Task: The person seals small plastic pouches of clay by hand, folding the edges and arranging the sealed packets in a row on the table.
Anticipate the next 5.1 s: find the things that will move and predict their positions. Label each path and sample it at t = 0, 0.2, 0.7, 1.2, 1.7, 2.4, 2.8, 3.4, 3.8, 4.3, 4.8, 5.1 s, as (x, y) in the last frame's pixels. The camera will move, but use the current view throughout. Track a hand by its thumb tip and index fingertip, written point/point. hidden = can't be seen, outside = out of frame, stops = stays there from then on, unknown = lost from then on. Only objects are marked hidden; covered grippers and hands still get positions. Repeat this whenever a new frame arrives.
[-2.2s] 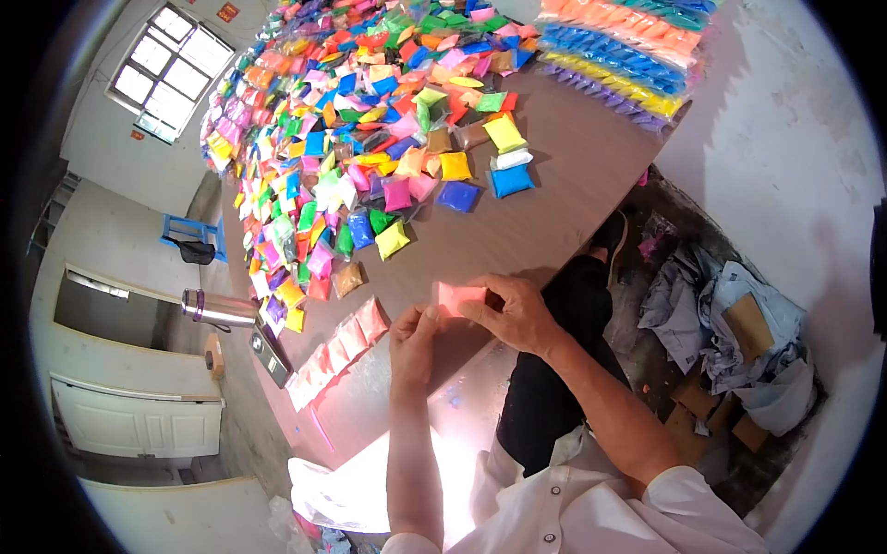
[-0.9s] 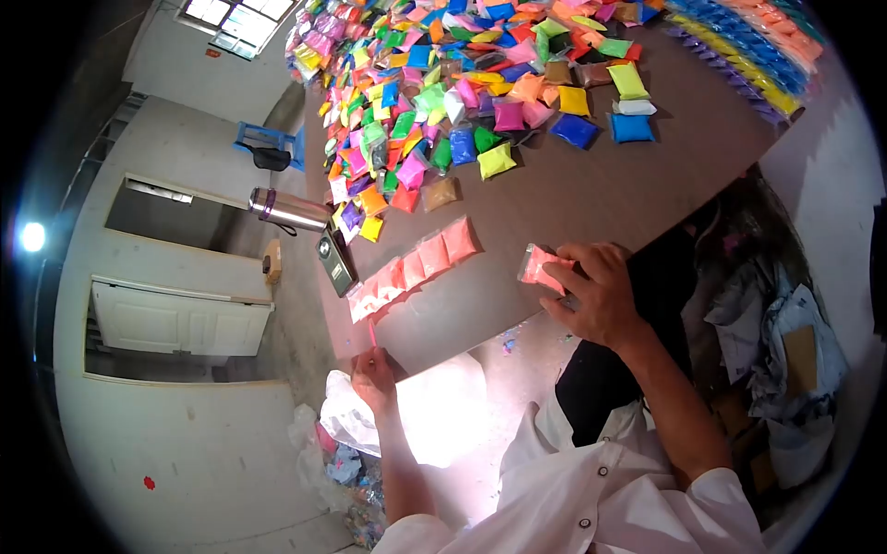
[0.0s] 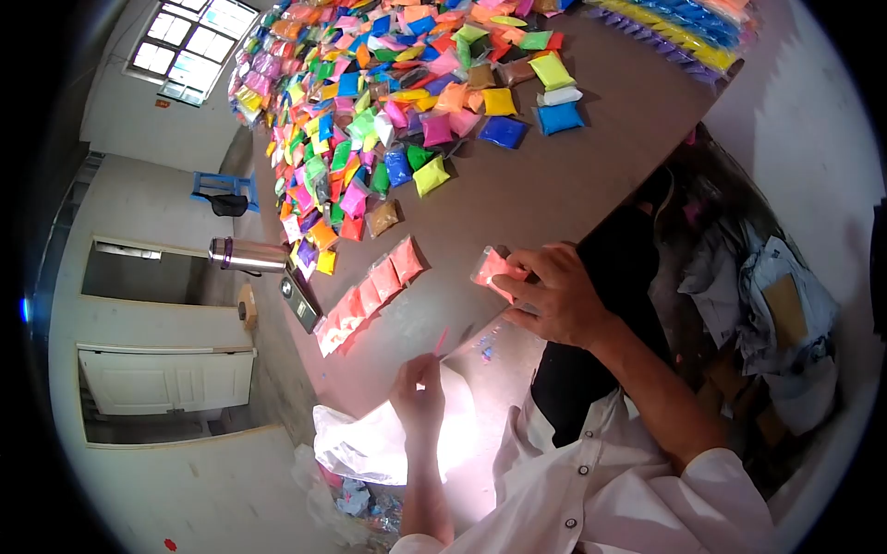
salmon-pink clay pouch: (499, 274) (500, 275) (504, 276) (510, 275) (508, 275) (507, 276) (504, 276) (507, 274) (504, 275) (507, 278) (510, 272) (523, 266)
thin pink plastic tool: (439, 345) (471, 303) (469, 280) (496, 252) (488, 268) (481, 279) (484, 282) (486, 274) (483, 285) (486, 273) (493, 265) (477, 270)
left hand: (434, 360)/(432, 358) (463, 325)/(461, 313) (456, 290)/(452, 293) (476, 258)/(468, 264) (469, 278)/(461, 280) (463, 291)/(457, 300) (471, 291)/(465, 299) (469, 281)/(464, 291) (468, 295)/(464, 303) (471, 280)/(463, 285) (477, 271)/(470, 277) (461, 286)/(456, 291)
right hand: (516, 309)/(504, 284) (516, 304)/(506, 287) (521, 300)/(514, 291) (522, 299)/(519, 293) (522, 303)/(516, 294) (526, 304)/(521, 294) (524, 301)/(517, 294) (521, 296)/(518, 279) (523, 301)/(517, 288) (529, 301)/(517, 294) (535, 300)/(524, 291) (543, 285)/(536, 267)

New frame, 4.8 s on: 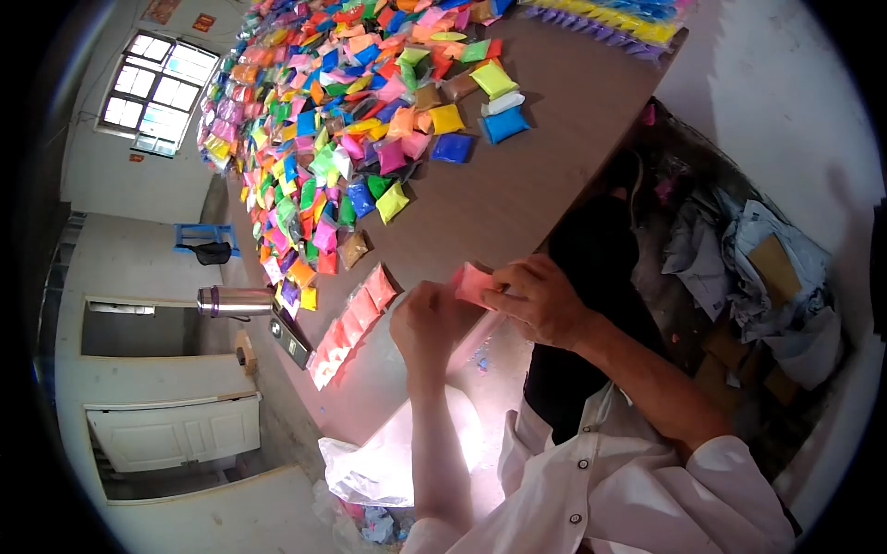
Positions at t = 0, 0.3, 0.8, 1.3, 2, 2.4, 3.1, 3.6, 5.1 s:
salmon-pink clay pouch: (475, 284) (484, 277) (506, 274) (503, 275) (499, 270) (481, 263) (488, 274) (489, 270) (488, 278)
thin pink plastic tool: (453, 280) (440, 287) (485, 275) (482, 287) (430, 311) (389, 360) stops
left hand: (445, 287)/(439, 295) (432, 304)/(429, 310) (479, 286)/(474, 292) (473, 293)/(469, 301) (425, 325)/(423, 333) (388, 369)/(388, 375) (386, 362)/(384, 367) stops
right hand: (504, 307)/(491, 300) (508, 291)/(496, 275) (519, 281)/(512, 258) (514, 280)/(518, 269) (499, 275)/(506, 265) (481, 275)/(484, 253) (474, 309)/(459, 266) (478, 308)/(464, 259) (473, 309)/(464, 273)

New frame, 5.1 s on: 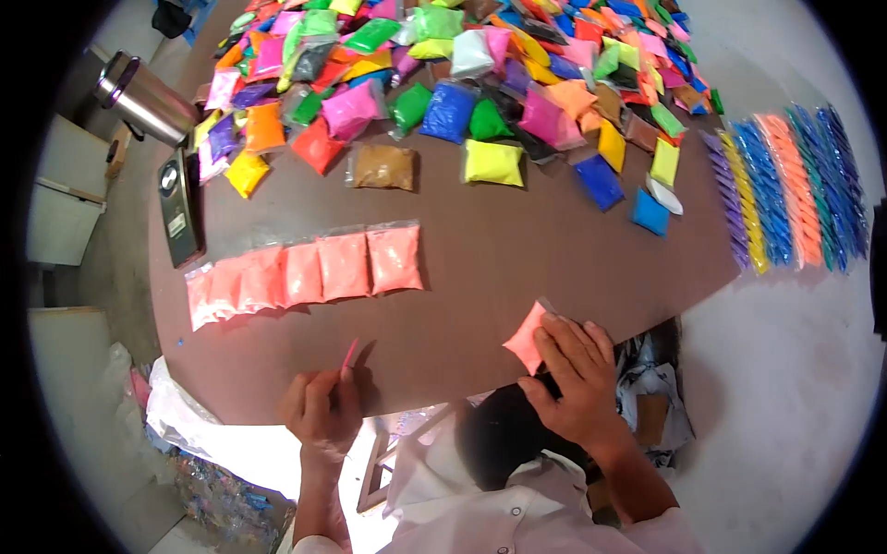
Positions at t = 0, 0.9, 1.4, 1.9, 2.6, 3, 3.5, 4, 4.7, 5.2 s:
salmon-pink clay pouch: (532, 338) (539, 323) (472, 276) (308, 275) (302, 274) stops
right hand: (523, 379)/(540, 335) (532, 371)/(538, 335) (470, 320)/(461, 291) (315, 309)/(288, 285) (296, 318)/(274, 278) (521, 276)/(524, 251) (542, 282)/(549, 264) (551, 283)/(555, 266) stops

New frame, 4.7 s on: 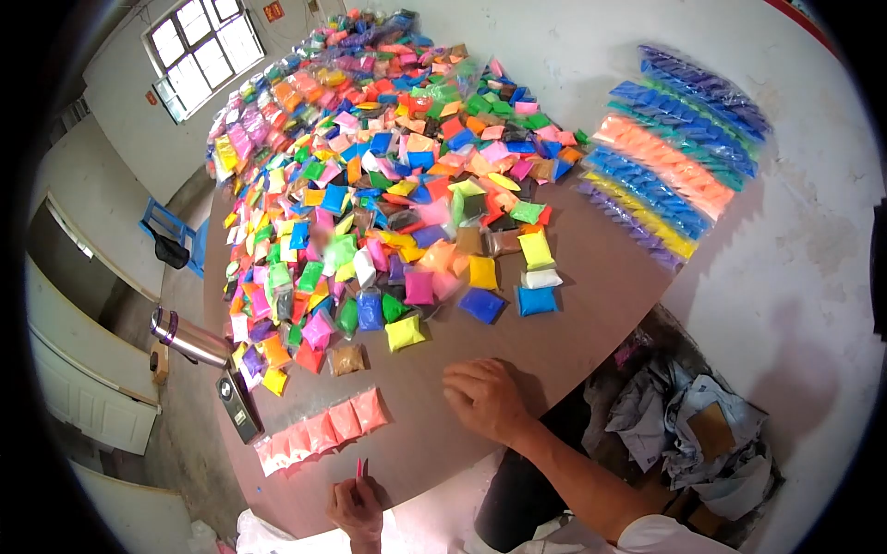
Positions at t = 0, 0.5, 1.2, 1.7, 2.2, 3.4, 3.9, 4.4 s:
right hand: (451, 391)/(449, 381) (452, 390)/(450, 381) (450, 389)/(449, 381) (451, 389)/(448, 381) (451, 387)/(448, 381) (511, 211)/(507, 201) unknown

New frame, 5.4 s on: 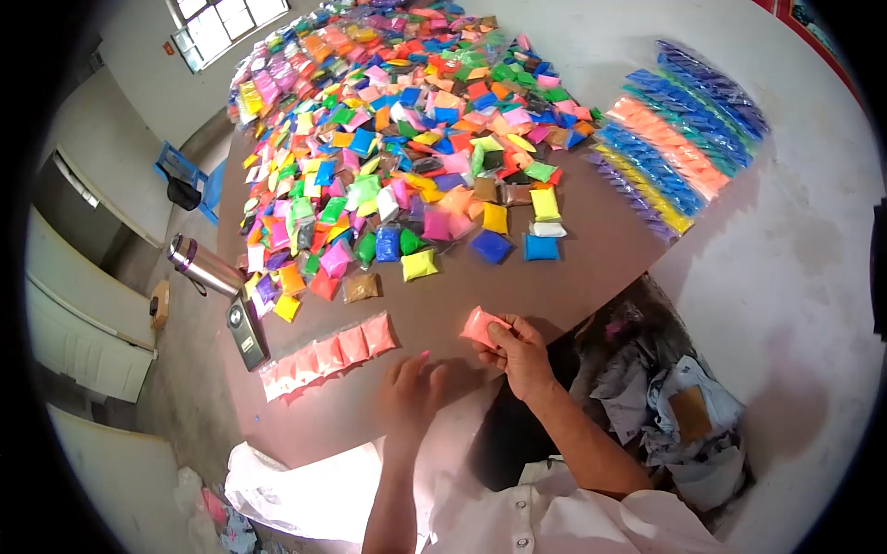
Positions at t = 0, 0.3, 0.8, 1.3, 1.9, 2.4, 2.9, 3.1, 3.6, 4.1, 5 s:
thin pink plastic tool: (423, 357) (418, 366) (409, 380) stops
salmon-pink clay pouch: (484, 327) (464, 348) (477, 340) (473, 341) (472, 337) (468, 334) (472, 330) (474, 326) (474, 337) (470, 343) (472, 336)
left hand: (437, 369)/(425, 359) (451, 350)/(449, 347) (463, 334)/(465, 343) (470, 336)/(465, 352) (469, 336)/(465, 345) (468, 337)/(467, 336) (477, 341)/(474, 345) (479, 340)/(474, 347) (469, 333)/(468, 345) (458, 332)/(466, 335) (457, 329)/(462, 335)
right hand: (492, 325)/(486, 318) (470, 346)/(466, 339) (474, 323)/(473, 326) (476, 319)/(477, 324) (478, 317)/(478, 323) (476, 316)/(478, 319) (480, 314)/(482, 318) (483, 314)/(483, 319) (479, 320)/(481, 323) stops

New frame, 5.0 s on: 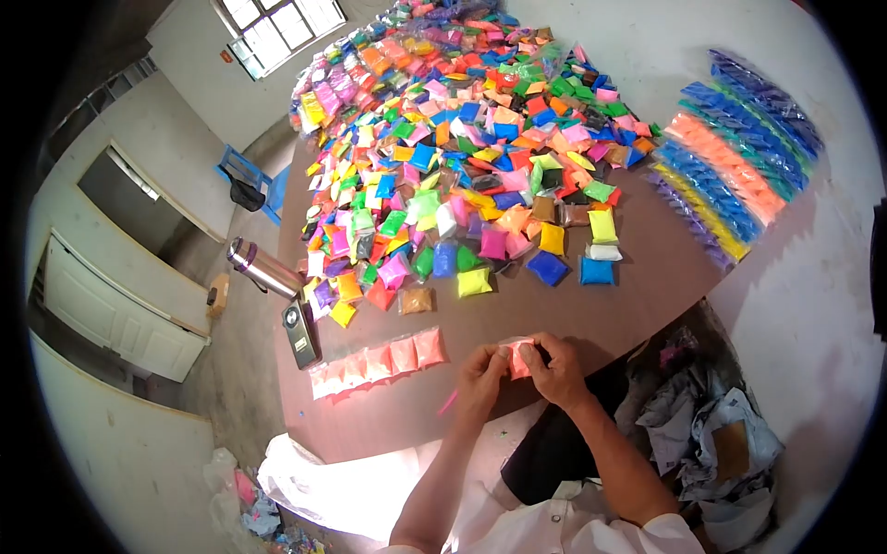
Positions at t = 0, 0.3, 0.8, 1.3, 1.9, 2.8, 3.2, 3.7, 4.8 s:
salmon-pink clay pouch: (518, 357) (524, 364) (520, 362) (523, 355) (527, 352) (525, 350) (527, 351) (532, 420) (544, 452)
left hand: (504, 349)/(509, 355) (513, 354)/(516, 361) (520, 357)/(522, 357) (524, 359)/(524, 361) (526, 362)/(528, 365) (533, 367)/(531, 362) (529, 369)/(529, 360) (524, 429)/(519, 426) (536, 434)/(533, 437)
right hand: (524, 347)/(524, 346) (531, 346)/(532, 350) (528, 348)/(529, 351) (533, 346)/(531, 345) (537, 345)/(533, 341) (537, 344)/(533, 338) (539, 345)/(534, 340) (548, 416)/(541, 413) (553, 436)/(552, 435)

